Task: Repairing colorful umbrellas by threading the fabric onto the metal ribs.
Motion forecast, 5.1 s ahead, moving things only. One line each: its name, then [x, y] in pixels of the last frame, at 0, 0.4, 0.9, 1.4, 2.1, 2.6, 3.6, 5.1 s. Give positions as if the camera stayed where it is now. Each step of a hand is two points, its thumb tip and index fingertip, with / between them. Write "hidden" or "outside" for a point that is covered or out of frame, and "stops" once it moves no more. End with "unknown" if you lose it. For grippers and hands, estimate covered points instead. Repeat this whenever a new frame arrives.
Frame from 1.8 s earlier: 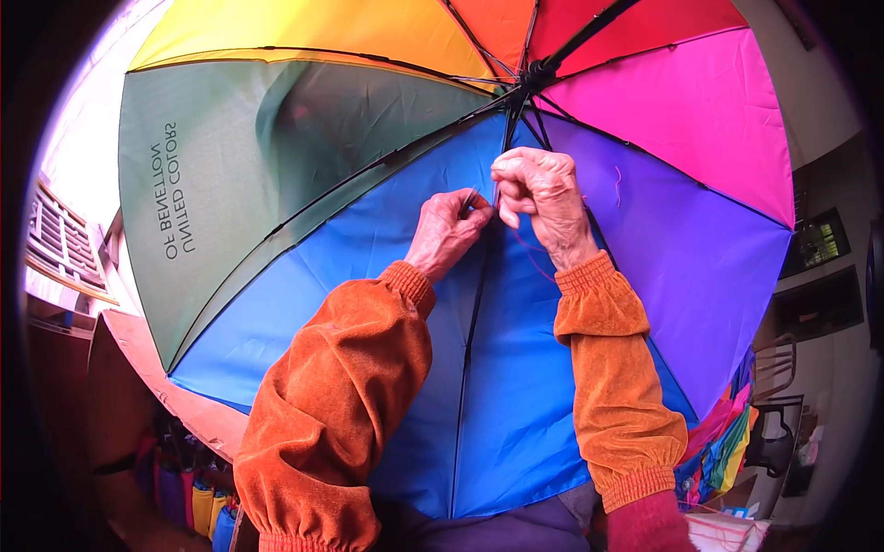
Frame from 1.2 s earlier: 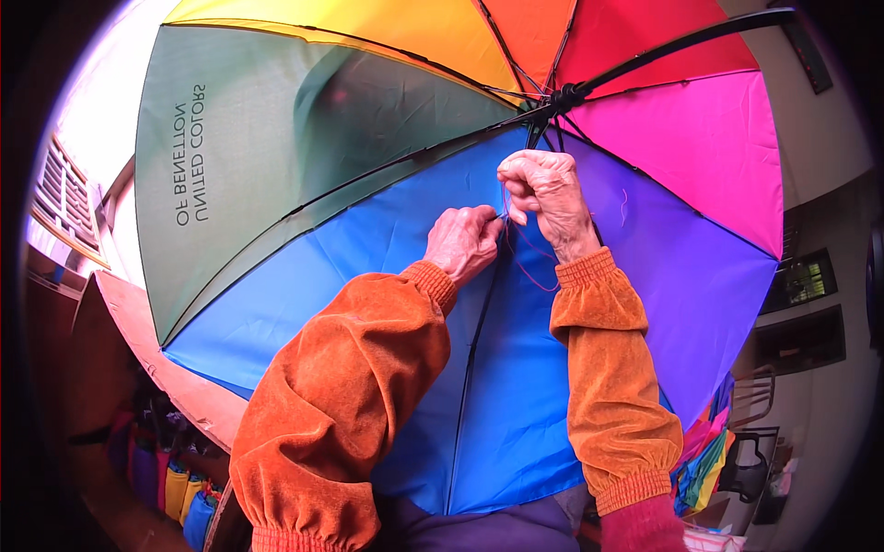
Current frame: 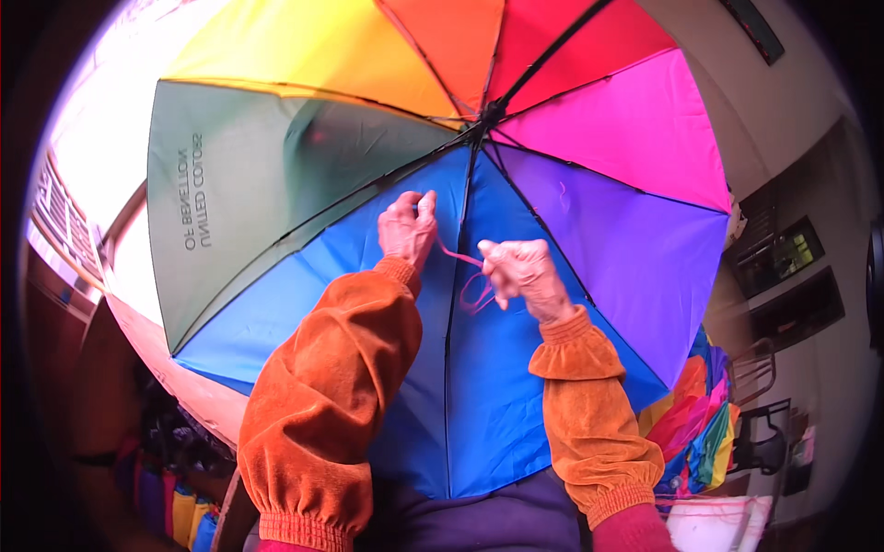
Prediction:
needle with pink thread: [474, 264] [440, 287] [585, 264] [549, 338] [473, 237] [458, 246] [465, 256] [473, 256]
left hand: [430, 202]/[421, 208] [342, 214]/[331, 206] [443, 306]/[429, 306] [433, 242]/[417, 257] [453, 236]/[451, 247] [447, 236]/[449, 243] [451, 223]/[446, 232] [464, 234]/[459, 242]
right hand: [486, 257]/[493, 278] [465, 282]/[477, 288] [561, 277]/[557, 270] [380, 443]/[384, 447] [473, 244]/[482, 255] [462, 254]/[471, 265] [467, 256]/[479, 265] [475, 261]/[486, 269]

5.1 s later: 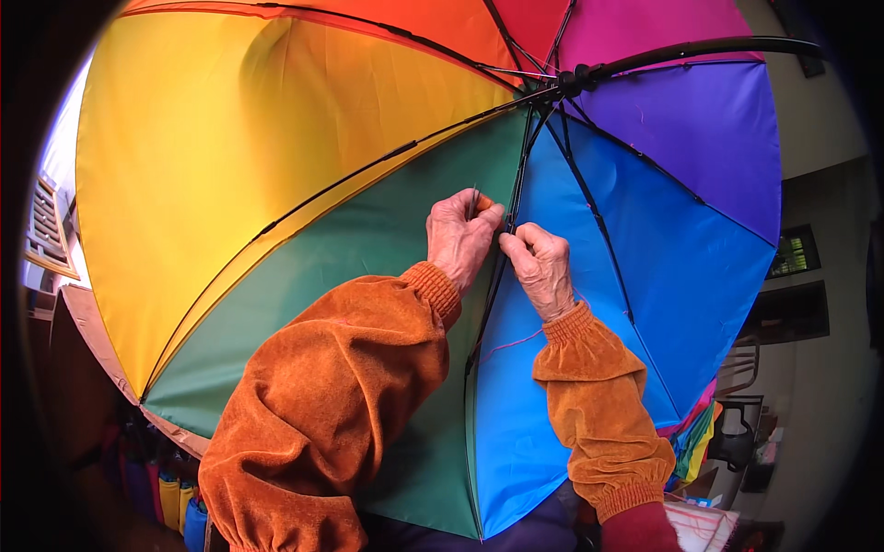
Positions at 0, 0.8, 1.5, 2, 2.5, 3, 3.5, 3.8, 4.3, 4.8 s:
small black thread snips: [472, 206] [462, 201] [460, 200] [460, 199] [440, 189] [435, 194] [434, 198] [434, 202] [433, 208] [444, 210]
needle with pink thread: [507, 235] [603, 250] [499, 218] [494, 219] [497, 216] [502, 219] [499, 218] [499, 217] [492, 226] [501, 227]
left hand: [500, 207]/[492, 215] [493, 208]/[484, 220] [486, 211]/[482, 222] [486, 208]/[484, 219] [467, 194]/[468, 204] [462, 195]/[463, 204] [465, 196]/[464, 207] [466, 203]/[464, 214] [463, 201]/[462, 213] [480, 205]/[480, 215]
right hand: [509, 241]/[521, 252] [712, 286]/[708, 283] [509, 227]/[516, 238] [500, 230]/[508, 242] [512, 219]/[510, 212] [517, 217]/[513, 211] [512, 221]/[510, 217] [507, 221]/[508, 220] [493, 235]/[506, 240] [498, 243]/[512, 255]

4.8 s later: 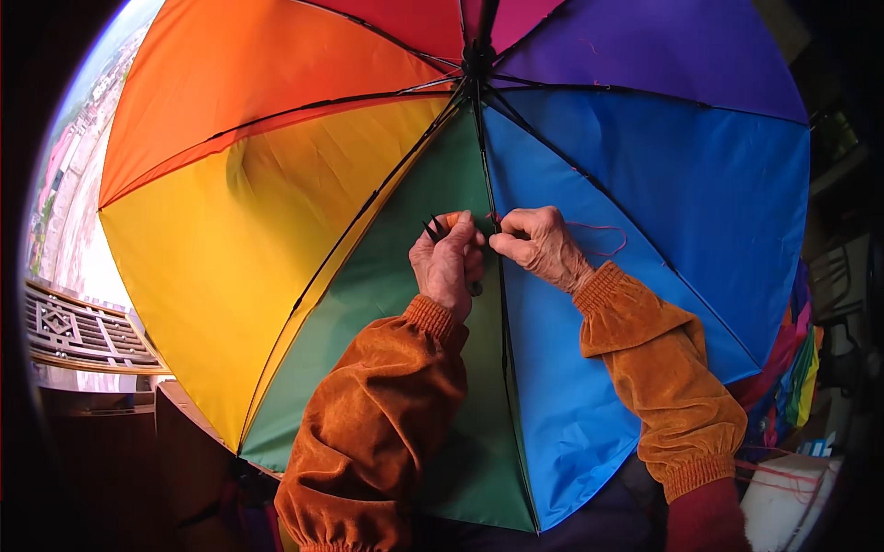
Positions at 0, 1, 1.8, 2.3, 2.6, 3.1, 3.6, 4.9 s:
small black thread snips: [435, 232] [442, 235] [446, 235] [459, 219] [457, 224] [470, 223] [465, 230] [473, 226]
needle with pink thread: [496, 225] [500, 226] [500, 223] [502, 216] [512, 212] [631, 205] [536, 218] [515, 193]
left hand: [465, 214]/[470, 222] [469, 216]/[474, 225] [473, 217]/[476, 225] [491, 208]/[493, 217] [491, 214]/[488, 224] [495, 230]/[478, 228] [495, 223]/[491, 235] [505, 219]/[494, 230]
right hand: [498, 241]/[518, 246] [503, 241]/[520, 242] [504, 240]/[524, 242] [515, 213]/[520, 215] [533, 202]/[535, 203] [774, 227]/[776, 238] [541, 203]/[546, 209] [577, 69]/[570, 85]

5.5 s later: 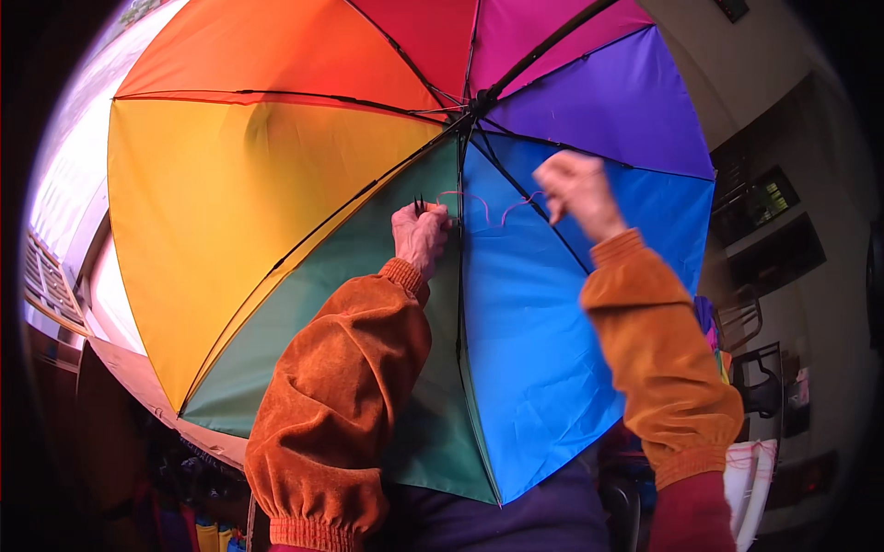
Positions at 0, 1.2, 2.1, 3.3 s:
small black thread snips: [420, 208] [435, 224] [429, 217] hidden
needle with pink thread: [508, 208] [462, 216] [587, 193] [626, 159]
left hand: [442, 206]/[440, 217] [458, 223]/[453, 230] [449, 218]/[442, 224] [452, 213]/[448, 216]
right hand: [540, 171]/[542, 180] [472, 225]/[470, 222] [726, 156]/[728, 169] [774, 124]/[770, 130]

